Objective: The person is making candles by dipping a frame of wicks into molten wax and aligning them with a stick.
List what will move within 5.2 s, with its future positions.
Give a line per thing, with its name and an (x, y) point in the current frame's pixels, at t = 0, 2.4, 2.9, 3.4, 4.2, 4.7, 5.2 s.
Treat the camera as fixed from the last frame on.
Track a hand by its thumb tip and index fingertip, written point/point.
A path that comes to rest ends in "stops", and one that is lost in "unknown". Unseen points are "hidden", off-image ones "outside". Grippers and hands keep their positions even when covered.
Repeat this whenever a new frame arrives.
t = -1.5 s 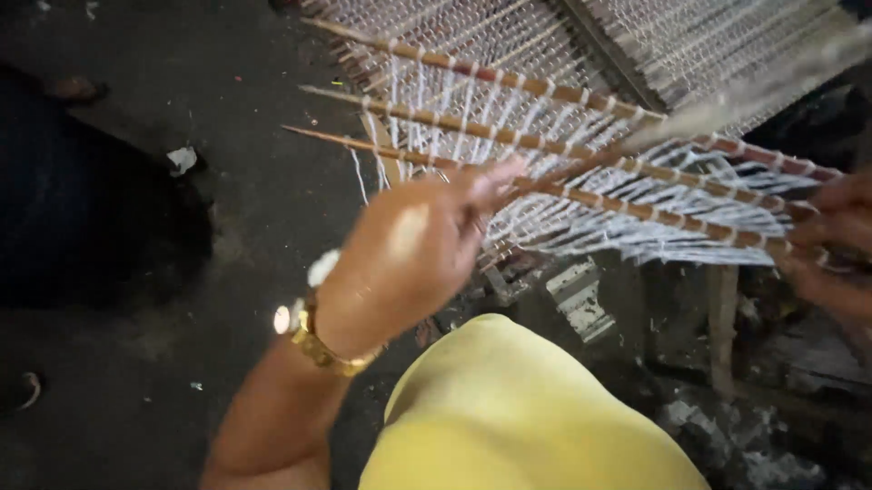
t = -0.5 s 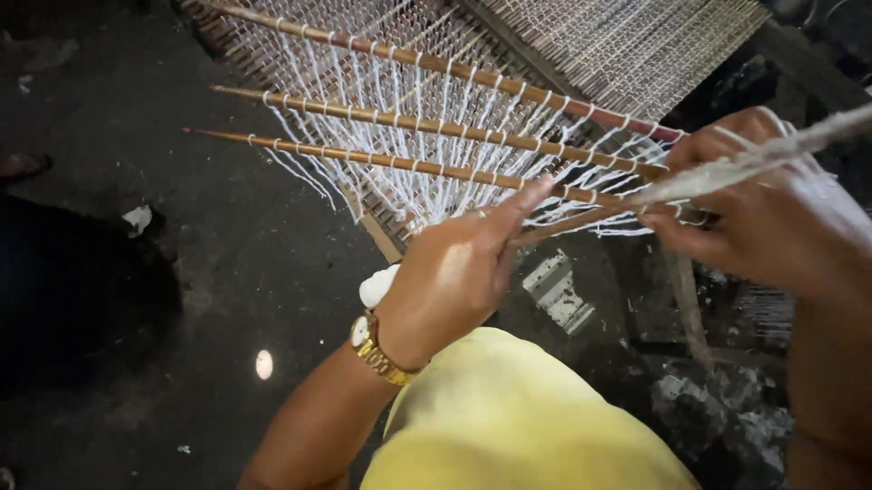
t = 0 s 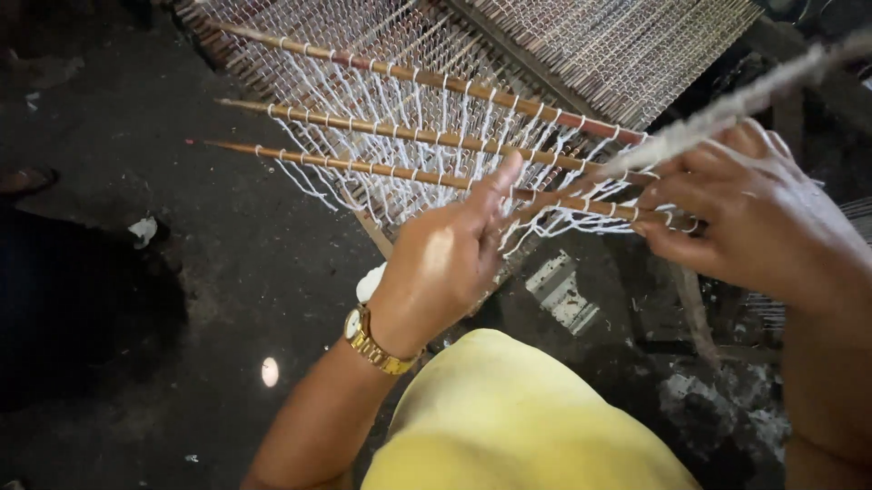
three wooden rods with hanging white wicks: (463, 142) hidden (475, 85) (418, 58) (231, 83) (118, 116) (81, 213)
thin wax-coated stick: (668, 143) (385, 91) (495, 169) (512, 196) (396, 223) (317, 230) (186, 395)
left hand: (489, 222)/(513, 158) (366, 199)/(347, 138) (403, 245)/(398, 192) (411, 224)/(425, 180) (342, 305)/(345, 270) (320, 299)/(318, 265) (184, 467)/(198, 445)

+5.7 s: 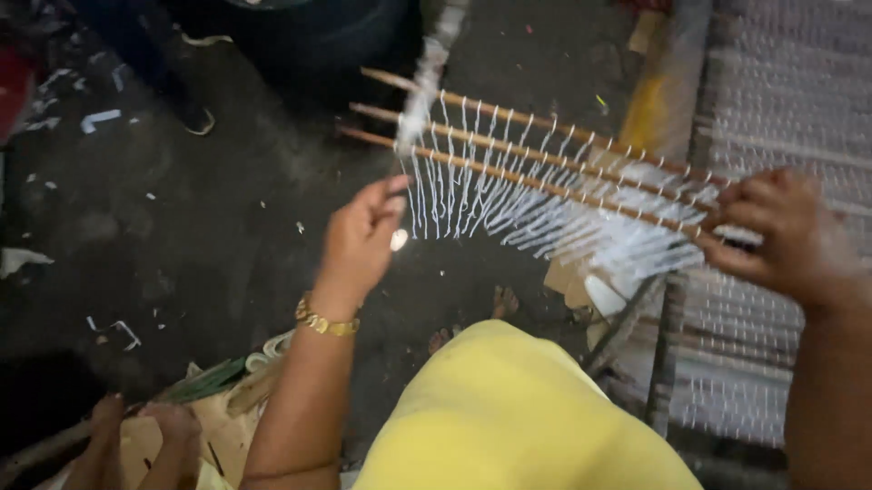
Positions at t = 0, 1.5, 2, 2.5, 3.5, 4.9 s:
three wooden rods with hanging white wicks: (552, 161) hidden hidden hidden outside outside
thin wax-coated stick: (421, 98) (274, 249) (288, 230) (296, 225) (252, 186) (284, 177)
left hand: (399, 205)/(410, 181) (293, 274)/(307, 285) (304, 251)/(320, 258) (311, 239)/(328, 247) (260, 208)/(259, 207) (299, 195)/(312, 206)

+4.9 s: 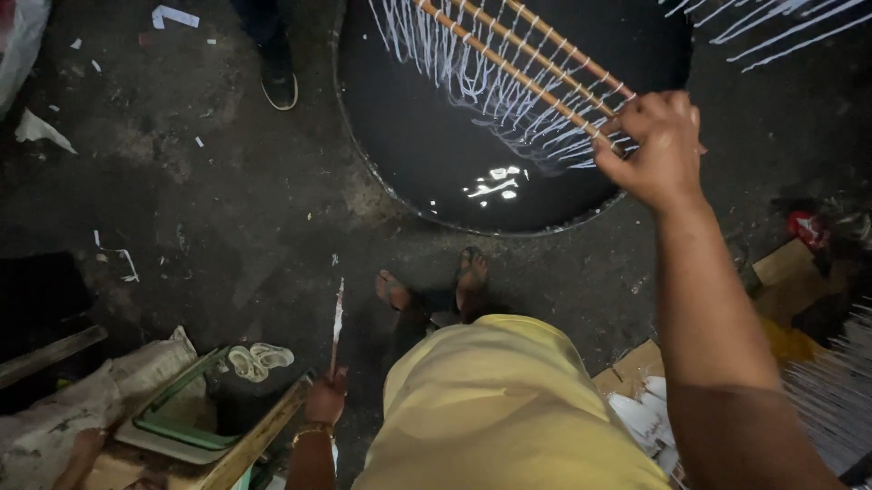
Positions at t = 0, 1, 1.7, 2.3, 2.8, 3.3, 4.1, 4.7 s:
three wooden rods with hanging white wicks: (525, 48) (481, 58) (474, 59) (479, 59) (478, 59) (479, 59) (486, 59) (504, 57)
thin wax-coated stick: (337, 324) (482, 198) (515, 180) (360, 243) (345, 286) (347, 283) (344, 279) (410, 210)
left hand: (342, 369)/(350, 370) (430, 262)/(441, 233) (465, 238)/(472, 203) (348, 308)/(349, 286) (335, 334)/(340, 319) (338, 333)/(341, 319) (336, 333)/(339, 315) (381, 279)/(388, 257)
right hand: (600, 144)/(608, 133) (565, 163)/(577, 151) (560, 165)/(572, 155) (559, 165)/(569, 155) (557, 163)/(567, 156) (558, 164)/(566, 157) (557, 158)/(561, 149) (600, 143)/(606, 131)

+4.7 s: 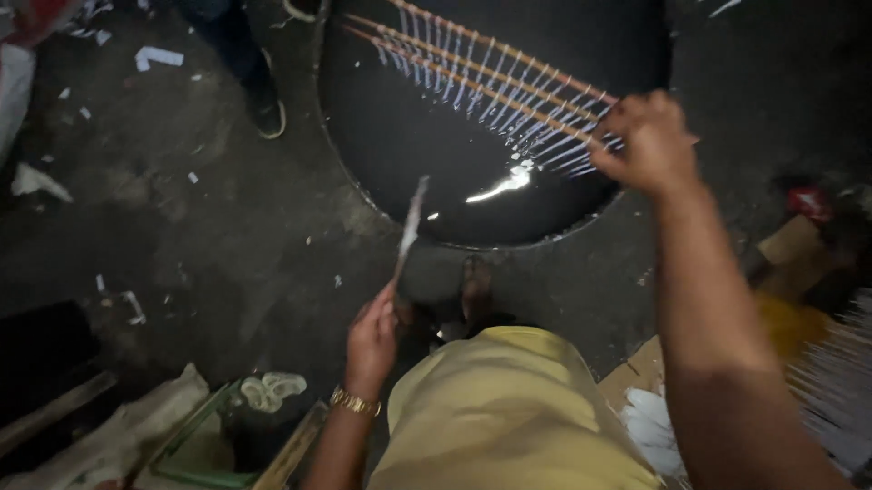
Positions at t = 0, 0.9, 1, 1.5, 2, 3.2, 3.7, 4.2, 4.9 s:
three wooden rods with hanging white wicks: (488, 75) outside outside outside outside outside outside outside outside
thin wax-coated stick: (409, 234) (556, 148) (553, 154) (521, 199) (585, 141) (635, 169) (591, 173) (548, 232) (583, 178)
left hand: (386, 307)/(392, 284) (487, 225)/(502, 194) (485, 227)/(501, 196) (465, 249)/(482, 233) (488, 240)/(501, 204) (533, 267)/(548, 227) (515, 236)/(527, 210) (476, 290)/(489, 274) (515, 239)/(533, 211)
right hand: (594, 150)/(598, 137) (701, 112)/(705, 94) (723, 112)/(731, 90) (823, 73)/(853, 55) (804, 89)/(821, 74) (813, 97)/(832, 80) (852, 119)/(869, 103) outside (820, 107)/(840, 93)

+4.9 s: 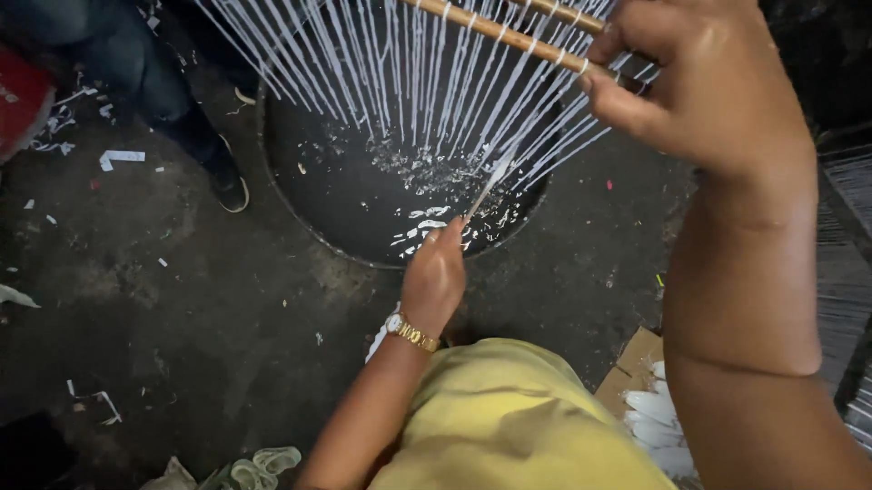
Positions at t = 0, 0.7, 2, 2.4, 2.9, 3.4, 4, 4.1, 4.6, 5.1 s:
three wooden rods with hanging white wicks: (443, 20) (464, 15) (470, 5) (465, 10) (499, 16) (496, 7) outside outside (449, 31) (435, 46)
thin wax-coated stick: (492, 181) (471, 211) (401, 203) (380, 130) (393, 193) (231, 122) (298, 172) (299, 178) (244, 308) (241, 367)
left hand: (449, 244)/(458, 217) (411, 293)/(416, 268) (369, 281)/(375, 265) (354, 236)/(349, 210) (365, 263)/(372, 257) (253, 236)/(243, 213) (300, 249)/(301, 235) (300, 255)/(304, 243) (263, 363)/(267, 364) (247, 423)/(250, 430)
right hand: (593, 82)/(602, 71) (628, 62)/(636, 42) (612, 60)/(626, 50) (612, 71)/(625, 53) (644, 62)/(657, 27) (652, 67)/(660, 28) (687, 33)/(683, 23) (691, 38)/(691, 18) (604, 115)/(617, 94) (578, 136)/(586, 118)

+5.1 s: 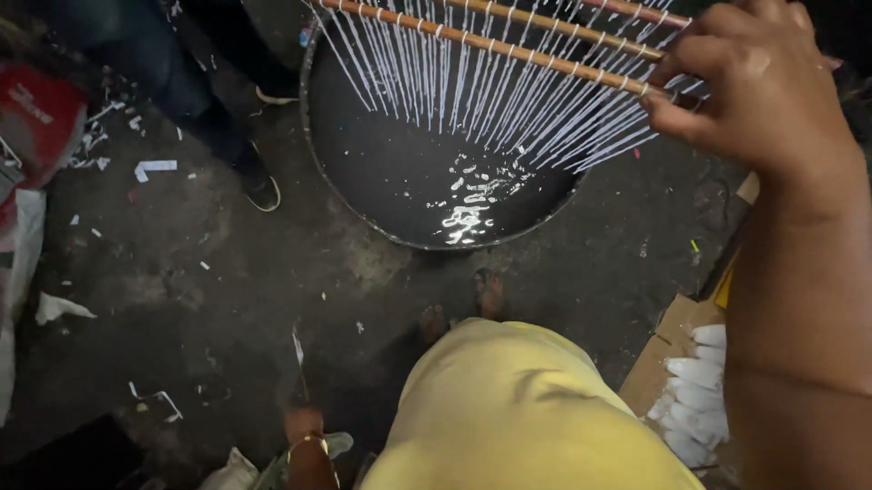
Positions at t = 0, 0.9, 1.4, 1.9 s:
three wooden rods with hanging white wicks: (504, 24) (497, 27) (583, 89) (587, 269)
thin wax-coated stick: (300, 359) (285, 328) (325, 292) (371, 344)
left hand: (312, 410)/(315, 418) (294, 385)/(291, 398) (306, 332)/(302, 341) (331, 398)/(336, 375)
right hand: (656, 102)/(664, 83) (644, 131)/(652, 114) (723, 256)/(744, 251) (799, 475)/(830, 474)

